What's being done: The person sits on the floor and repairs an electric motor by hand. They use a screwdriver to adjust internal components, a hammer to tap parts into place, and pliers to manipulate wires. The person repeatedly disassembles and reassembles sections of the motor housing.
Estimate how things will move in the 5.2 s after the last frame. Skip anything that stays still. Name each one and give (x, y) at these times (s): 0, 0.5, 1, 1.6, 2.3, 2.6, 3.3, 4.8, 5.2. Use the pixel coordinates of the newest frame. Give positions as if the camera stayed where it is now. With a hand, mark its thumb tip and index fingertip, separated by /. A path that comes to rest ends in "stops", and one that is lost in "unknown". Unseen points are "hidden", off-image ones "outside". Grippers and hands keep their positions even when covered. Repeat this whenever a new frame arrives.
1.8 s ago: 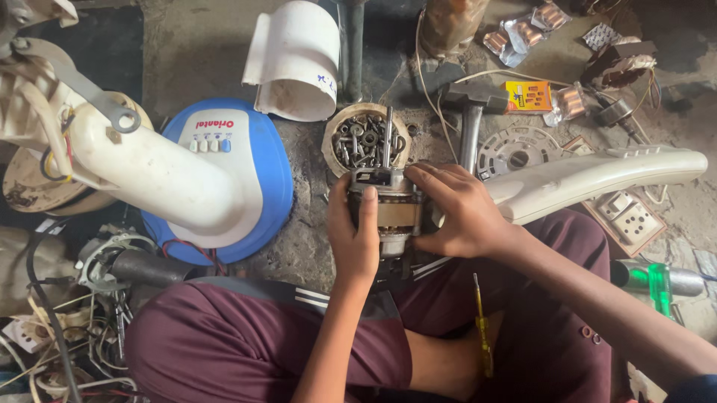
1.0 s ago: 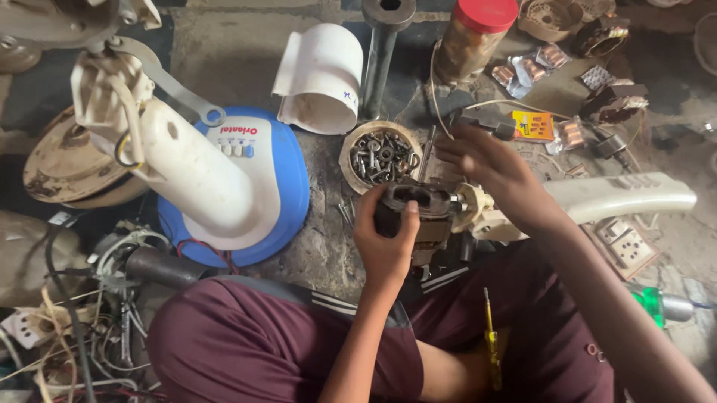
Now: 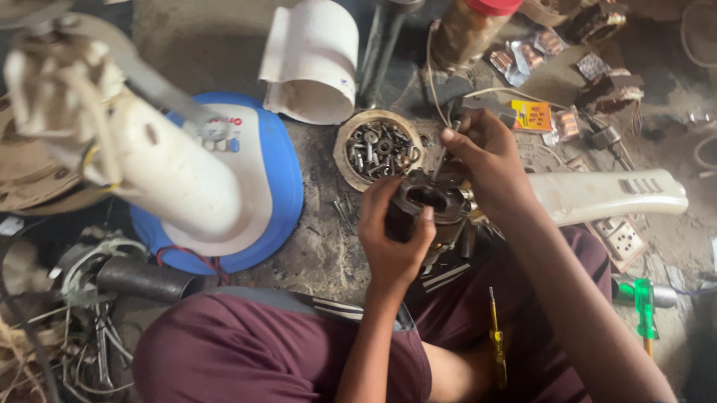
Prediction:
motor stator with copper windings: (439, 233) (439, 234) (438, 231) (442, 235) (454, 238) (446, 240) (441, 243) (445, 276) (415, 276)
rotor with steel shaft: (436, 177) (440, 173) (433, 174) (434, 180) (445, 179) (434, 178) (425, 184) (414, 171) (414, 167)
round metal motor end cover: (429, 201) (433, 204) (429, 202) (431, 206) (440, 206) (433, 204) (435, 211) (418, 157) (413, 153)
long white plastic fan arm: (583, 196) (595, 195) (596, 197) (597, 197) (605, 199) (613, 199) (627, 198) (608, 208) (607, 198)
left hand: (429, 211)/(406, 181) (431, 207)/(405, 179) (426, 205)/(403, 181) (428, 209)/(404, 182) (435, 212)/(414, 181) (424, 208)/(405, 186) (446, 220)/(423, 197) (426, 127)/(386, 151) (408, 135)/(390, 178)
right hand: (448, 132)/(459, 129) (453, 134)/(449, 128) (446, 135)/(431, 130) (448, 138)/(441, 129) (453, 136)/(445, 132) (461, 157)/(449, 142) (440, 225)/(422, 216) (434, 294)/(454, 239) (386, 304)/(421, 236)

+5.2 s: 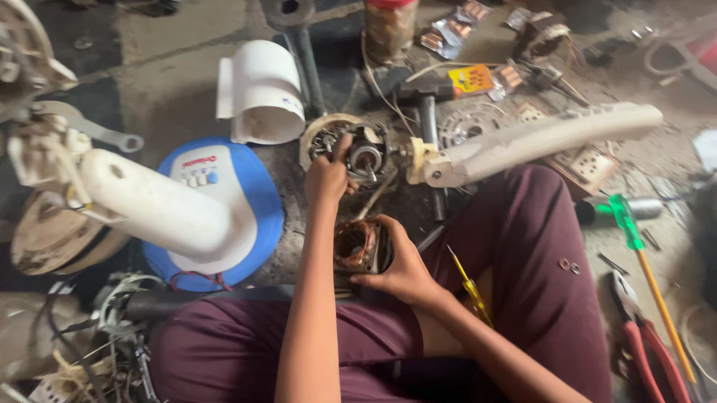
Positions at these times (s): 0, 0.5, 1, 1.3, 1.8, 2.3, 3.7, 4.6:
motor stator with copper windings: (361, 246) (369, 255) (385, 243) stops
rotor with steel shaft: (364, 161) (371, 178) (366, 190) (375, 196) (378, 202) (379, 202) (387, 198) (388, 200)
round metal motor end cover: (361, 150) (368, 167) (361, 176) (371, 181) stops
long white plastic fan arm: (536, 143) (535, 156) (513, 147) (518, 146) (515, 141) (507, 141) stops
small ring washer: (575, 268) hidden hidden hidden (577, 279) (559, 284) (420, 240) hidden
left hand: (348, 136)/(350, 176) (354, 149)/(352, 153) (345, 157)/(345, 157) (354, 165)/(353, 170) (356, 170)/(355, 174) (361, 173)/(354, 173) (370, 169)/(363, 174) (370, 171)/(364, 178)
right hand: (351, 279)/(371, 215) (391, 269)/(364, 262) (506, 254)/(514, 230) (563, 283)/(565, 262) (578, 291)/(584, 274) (566, 291)/(568, 277) (417, 248)/(437, 231) (407, 234)/(425, 222)

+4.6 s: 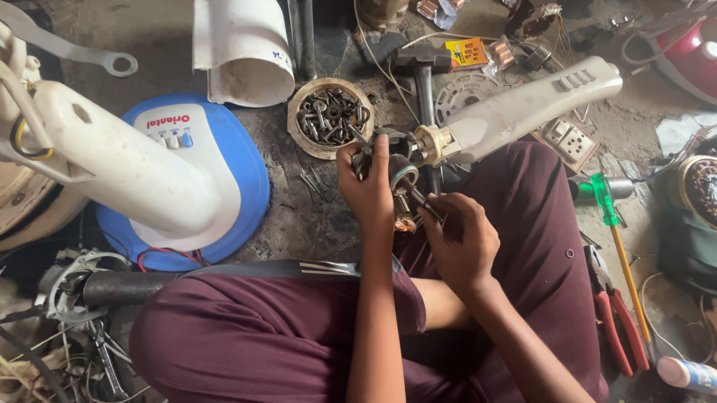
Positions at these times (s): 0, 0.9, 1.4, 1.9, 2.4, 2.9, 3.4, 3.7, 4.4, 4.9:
rotor with steel shaft: (401, 174) (408, 179) (439, 237) (457, 281) (459, 290) (463, 312) (451, 319) (442, 320) (431, 321) (436, 317)
small ring washer: (569, 253) (569, 253) (569, 253) (569, 253) (547, 237) (524, 220) (516, 228) (504, 232) (489, 238) hidden
left hand: (380, 140)/(369, 148) (405, 149)/(384, 146) (404, 153)/(374, 135) (487, 289)/(461, 263) (492, 297)/(461, 277) (496, 321)/(463, 289) (485, 331)/(456, 302) (478, 333)/(448, 301) (465, 334)/(438, 303) (475, 333)/(439, 296)
right hand: (423, 210)/(446, 196) (433, 212)/(430, 235) (478, 285)/(474, 305) (494, 329)/(484, 338) (551, 260)/(558, 251) (530, 222)/(528, 221) (520, 224)/(517, 210) (519, 225)/(512, 218) (496, 237)/(485, 222) (507, 249)/(499, 238)

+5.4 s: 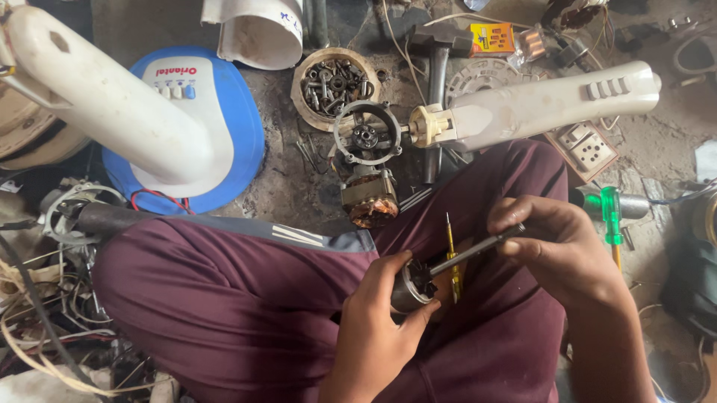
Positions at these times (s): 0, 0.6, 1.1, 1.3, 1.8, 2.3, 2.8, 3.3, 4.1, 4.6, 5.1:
motor stator with copper windings: (370, 199) (370, 199) (370, 199) (370, 199) (370, 199) (370, 199) (370, 199) (370, 199) (382, 189) (389, 175) (392, 182)
rotor with steel shaft: (412, 285) (436, 307) (383, 274) (366, 297) (358, 293) (365, 280) (371, 280) (378, 290) (439, 256) (425, 239) (418, 199)
left hand: (437, 302)/(407, 252) (470, 344)/(456, 283) (396, 302)/(379, 244) (384, 322)/(365, 267) (373, 319)/(357, 266) (372, 307)/(365, 257) (383, 306)/(371, 251) (384, 319)/(381, 266) (392, 188)/(367, 158) (391, 158)/(372, 153) (387, 149)/(365, 172)
right hand: (509, 248)/(506, 227) (538, 257)/(543, 245) (487, 249)/(483, 228) (472, 269)/(452, 248) (448, 271)/(442, 257) (440, 262)/(452, 277) (391, 307)/(408, 276) (428, 297)/(434, 285) (467, 280)/(455, 285) (451, 263)/(432, 270) (453, 220)/(438, 227)

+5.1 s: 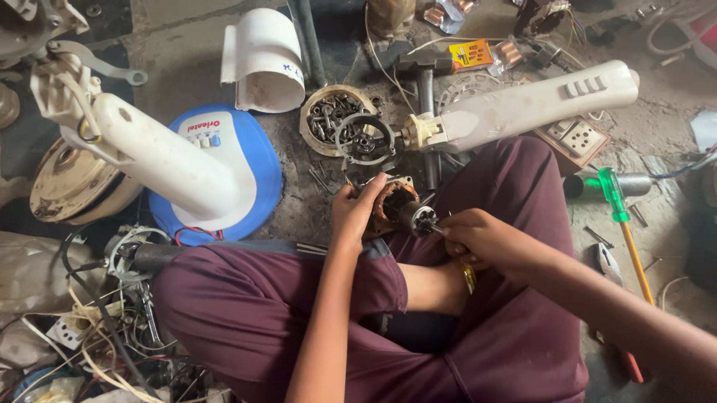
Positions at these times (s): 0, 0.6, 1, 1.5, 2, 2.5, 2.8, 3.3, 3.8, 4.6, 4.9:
rotor with steel shaft: (416, 217) (413, 217) (417, 216) (416, 214) (411, 204) (402, 204) (398, 199) (403, 191) (389, 192) (400, 195) (401, 191)
left hand: (382, 176)/(366, 198) (387, 177)/(372, 198) (388, 178)/(372, 200) (393, 184)/(386, 187) (389, 189)/(386, 190) (377, 182)/(383, 193) (369, 180)/(385, 194) (370, 184)/(381, 204) (409, 219)/(358, 180) (409, 225)/(367, 182) (411, 222)/(367, 182)
right hand: (450, 233)/(438, 241) (447, 231)/(435, 223) (448, 231)/(437, 230) (435, 238)/(438, 236) (416, 211)/(429, 226) (426, 196)/(406, 183) (403, 186)/(406, 155) (406, 170)/(404, 159) (403, 169)/(394, 158) (398, 148)/(386, 147) (386, 153)/(370, 138)

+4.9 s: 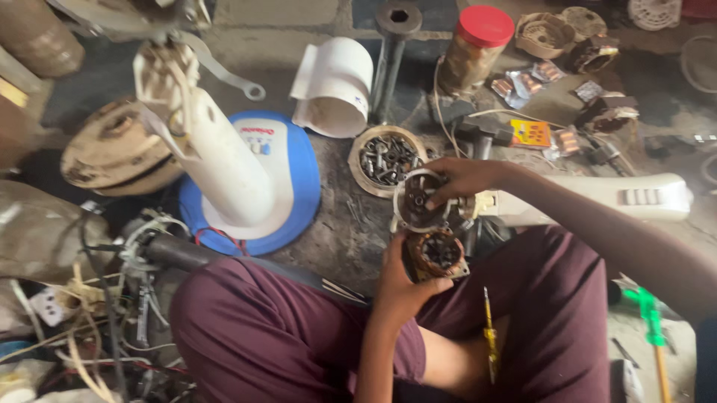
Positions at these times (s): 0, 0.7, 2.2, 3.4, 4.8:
motor stator with copper windings: (436, 255) (431, 243) (427, 244) (430, 243) (417, 248)
rotor with steel shaft: (441, 251) (434, 240) (430, 239) (437, 233) (423, 240)
round metal motor end cover: (425, 199) (466, 201) (455, 211) (446, 218) (425, 231)
long white plastic fan arm: (583, 199) (579, 199) (567, 199) (618, 207) (576, 200)
left hand: (446, 285)/(407, 233) (445, 273)/(397, 223) (442, 272)/(403, 219) (446, 270)/(402, 220) (428, 263)/(394, 211)
right hand: (433, 209)/(417, 189) (474, 205)/(479, 174) (472, 250)/(466, 169) (458, 254)/(428, 180) (433, 262)/(416, 197)

